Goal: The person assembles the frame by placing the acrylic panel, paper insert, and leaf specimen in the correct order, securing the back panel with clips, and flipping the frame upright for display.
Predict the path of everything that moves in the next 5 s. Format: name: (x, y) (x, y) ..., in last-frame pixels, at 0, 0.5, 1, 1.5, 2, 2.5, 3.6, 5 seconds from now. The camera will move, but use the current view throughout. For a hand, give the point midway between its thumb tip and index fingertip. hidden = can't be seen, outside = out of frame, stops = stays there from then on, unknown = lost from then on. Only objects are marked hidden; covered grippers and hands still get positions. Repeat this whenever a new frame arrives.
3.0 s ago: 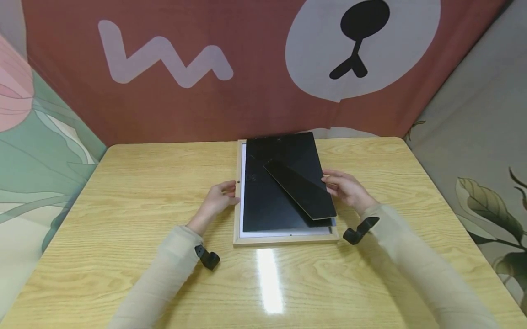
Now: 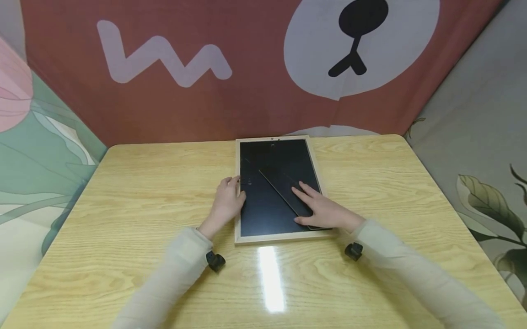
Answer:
left hand: (245, 185) (285, 203) (292, 212) stops
right hand: (296, 203) (295, 204) (302, 200) (327, 203) (326, 206) (324, 211) (322, 215) (309, 226)

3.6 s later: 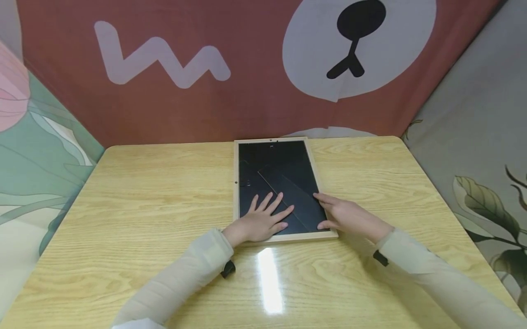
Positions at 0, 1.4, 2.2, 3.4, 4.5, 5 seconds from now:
left hand: (293, 216) (290, 218) (285, 232) (288, 215) (276, 206) (244, 192)
right hand: (321, 216) (308, 227) (308, 228) (308, 232) (306, 229) (297, 212)

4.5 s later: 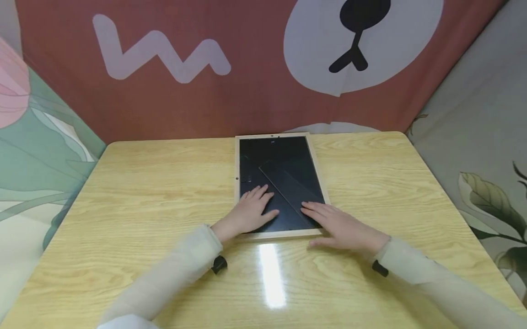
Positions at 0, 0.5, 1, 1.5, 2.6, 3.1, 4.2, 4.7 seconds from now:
left hand: (277, 202) (245, 188) (242, 193) (243, 205) (243, 206) (242, 204) (243, 159) unknown
right hand: (307, 226) (298, 209) stops

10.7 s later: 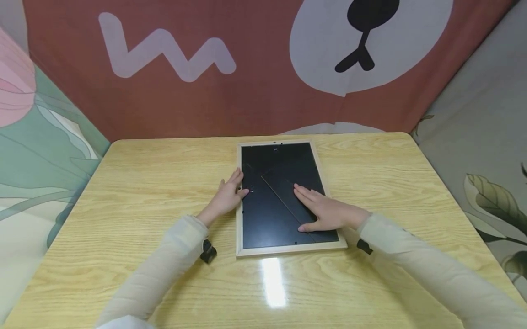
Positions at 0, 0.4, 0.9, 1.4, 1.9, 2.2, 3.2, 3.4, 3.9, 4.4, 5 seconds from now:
left hand: (247, 181) (247, 181) (248, 181) (248, 181) (248, 181) (248, 179) (280, 187) (282, 187) unknown

